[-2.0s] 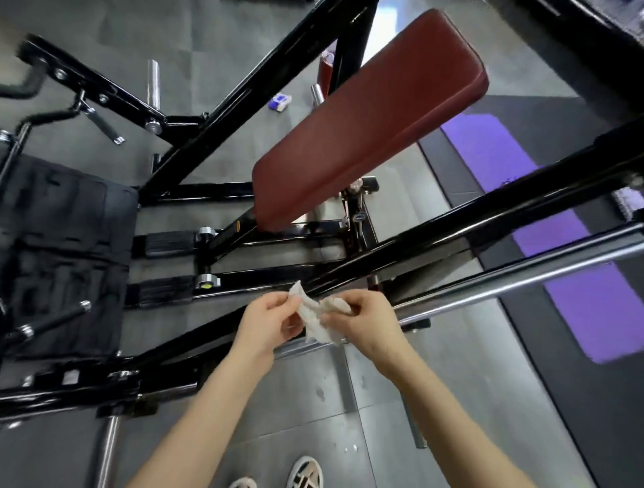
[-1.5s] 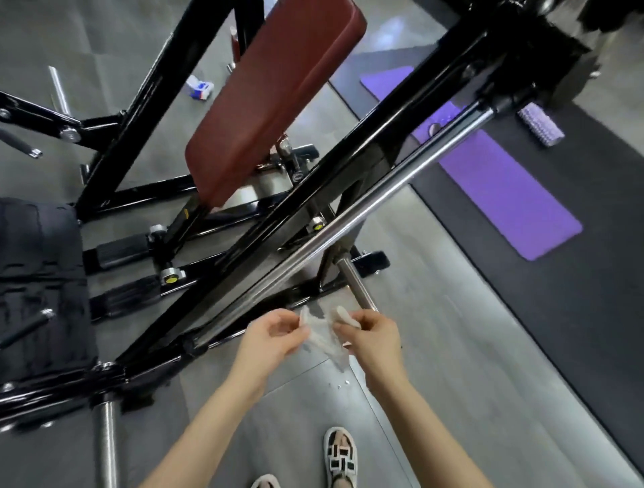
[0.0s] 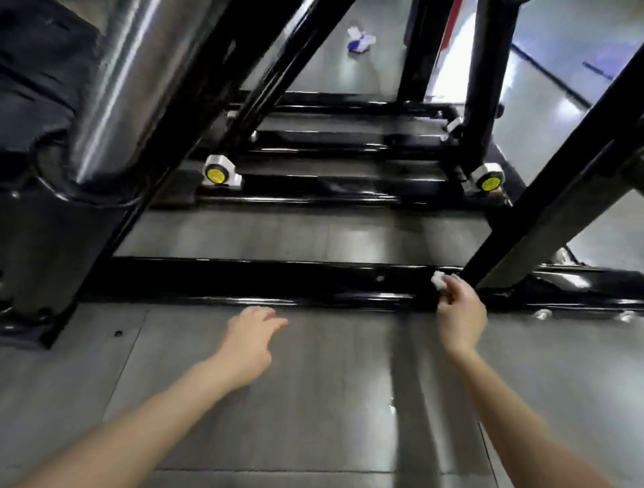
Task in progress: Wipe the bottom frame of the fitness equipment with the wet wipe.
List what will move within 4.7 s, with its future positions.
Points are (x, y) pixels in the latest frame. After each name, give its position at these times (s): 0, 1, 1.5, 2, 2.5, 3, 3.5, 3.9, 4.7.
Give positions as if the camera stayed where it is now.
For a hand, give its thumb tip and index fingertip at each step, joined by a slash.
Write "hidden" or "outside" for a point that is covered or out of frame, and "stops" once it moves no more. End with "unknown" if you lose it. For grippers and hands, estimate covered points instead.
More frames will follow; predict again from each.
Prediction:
white wet wipe: (440, 280) (274, 280) (147, 273) (211, 292) (319, 284) (405, 285) (542, 277) (566, 281) (617, 269)
left hand: (261, 333)/(286, 300) (181, 347)/(197, 312) (136, 330)/(134, 299) (145, 340)/(147, 308) (269, 320)/(278, 283) (352, 299)/(359, 276) (407, 294)/(407, 276) (411, 304)/(419, 287) (426, 289)/(426, 275)
right hand: (441, 295)/(437, 280) (273, 300)/(288, 272) (142, 287)/(151, 264) (225, 304)/(224, 284) (322, 300)/(327, 283) (421, 304)/(413, 290) (544, 289)/(537, 276) (540, 281)/(531, 279) (612, 276)/(611, 273)

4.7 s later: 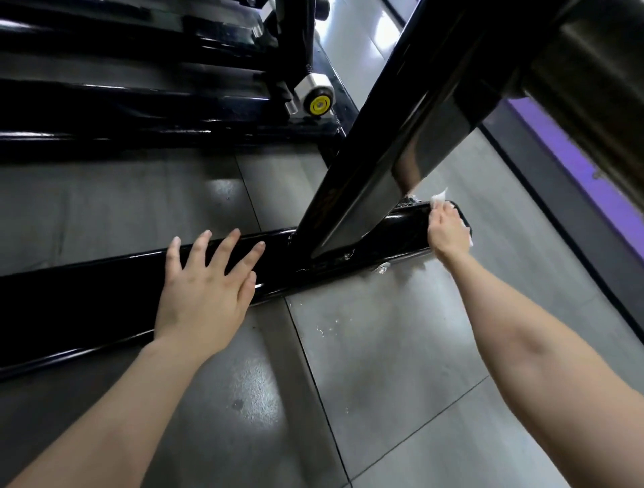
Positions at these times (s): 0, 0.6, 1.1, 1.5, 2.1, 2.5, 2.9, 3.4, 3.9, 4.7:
white wet wipe: (442, 202) (395, 234) (225, 273) (69, 290) outside outside outside hidden hidden hidden
left hand: (250, 275)/(250, 248) (253, 273)/(258, 240) (121, 372)/(128, 323) outside outside unknown
right hand: (439, 211)/(436, 206) (383, 250)/(372, 233) (211, 309)/(212, 279) (37, 360)/(41, 313) outside (15, 369)/outside outside unknown

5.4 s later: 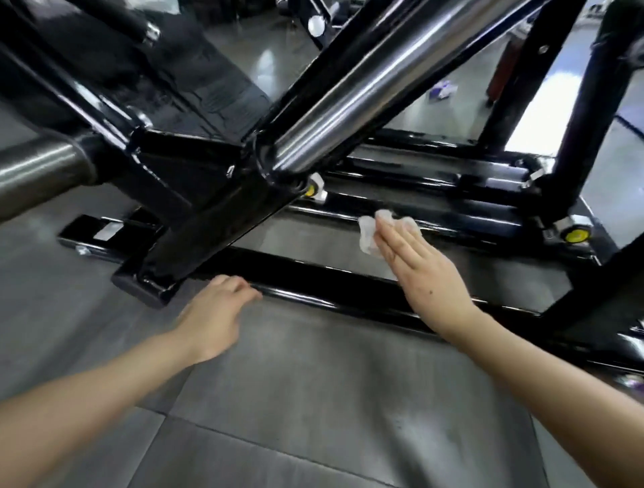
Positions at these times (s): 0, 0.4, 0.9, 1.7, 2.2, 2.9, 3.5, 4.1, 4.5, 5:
white wet wipe: (384, 230) (468, 262) (476, 241) (441, 221) (501, 224) (484, 223) (398, 217) (378, 200) (367, 208) (466, 229)
left hand: (230, 314)/(262, 295) (349, 277)/(366, 265) (390, 282)/(385, 270) (399, 270)/(383, 262) (398, 269)/(383, 258) (398, 269)/(383, 261) (361, 256)/(346, 251) (359, 255)/(344, 255) (356, 253)/(342, 252) (353, 253)/(338, 251)
right hand: (415, 252)/(386, 226) (464, 281)/(465, 271) (474, 257)/(475, 248) (422, 228)/(422, 217) (472, 220)/(481, 216) (453, 220)/(469, 219) (381, 228)/(378, 214) (358, 203)/(360, 196) (358, 222)/(355, 207) (463, 247)/(463, 227)

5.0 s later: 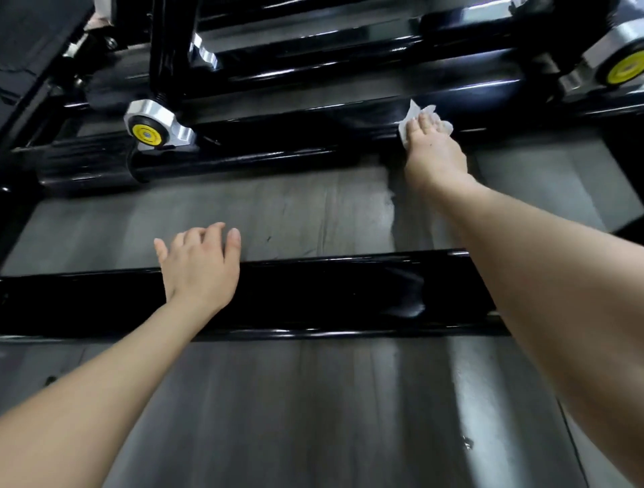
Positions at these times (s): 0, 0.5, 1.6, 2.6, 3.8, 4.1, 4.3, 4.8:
white wet wipe: (423, 121) (451, 180) (567, 239) hidden hidden hidden hidden outside
left hand: (234, 232)/(221, 229) (292, 244)/(284, 228) (569, 201)/(547, 190) unknown
right hand: (424, 155)/(419, 119) (461, 190)/(444, 211) (545, 254)/(622, 137) unknown

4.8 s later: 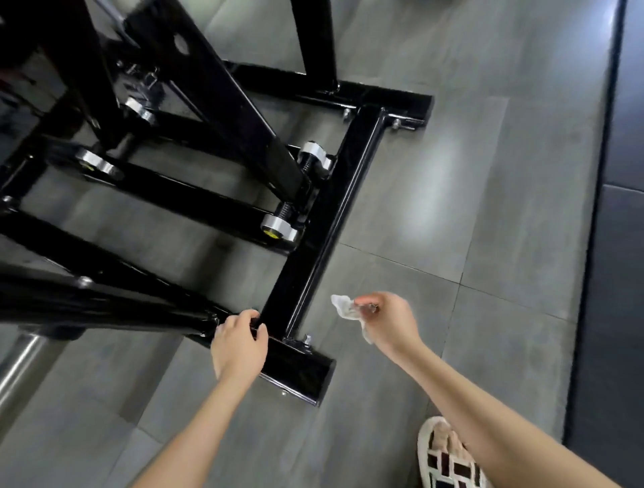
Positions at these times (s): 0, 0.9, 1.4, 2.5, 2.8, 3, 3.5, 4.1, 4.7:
white wet wipe: (350, 311) (277, 313) (292, 273) (303, 280) (319, 235) (316, 252) (324, 223) (348, 164) (347, 156)
left hand: (259, 325)/(254, 314) (254, 333)/(243, 325) (257, 335)/(243, 326) (294, 299)/(275, 285) (304, 293)/(282, 273) (306, 291)/(284, 272) (307, 274)/(291, 261) (328, 240)/(320, 221) (344, 203)/(334, 185)
right hand: (369, 314)/(359, 321) (283, 321)/(273, 308) (292, 284)/(283, 269) (312, 290)/(295, 282) (319, 253)/(308, 240) (323, 259)/(307, 252) (330, 229)/(313, 223) (338, 175)/(331, 167) (342, 171)/(331, 163)

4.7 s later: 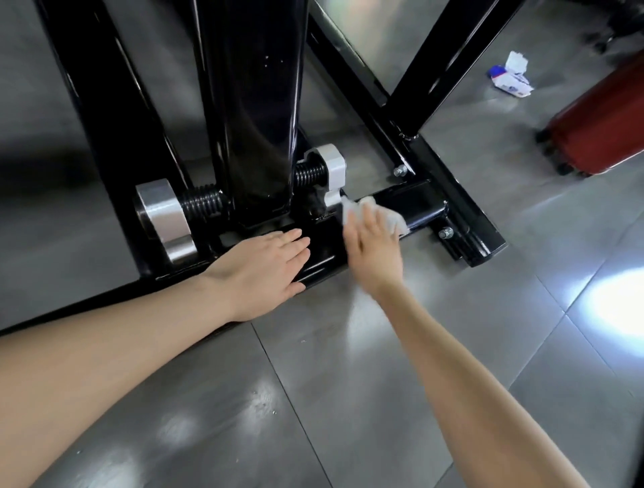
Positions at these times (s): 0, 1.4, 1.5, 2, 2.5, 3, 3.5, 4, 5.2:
white wet wipe: (373, 215) (293, 274) (279, 279) (258, 26) outside outside hidden hidden outside
left hand: (314, 275)/(323, 236) (190, 263)/(201, 258) (165, 261)/(184, 254) (75, 182)/(108, 178) outside outside unknown
right hand: (350, 227)/(343, 204) (264, 288)/(269, 258) (266, 280)/(258, 250) (219, 67)/(250, 4) outside outside unknown

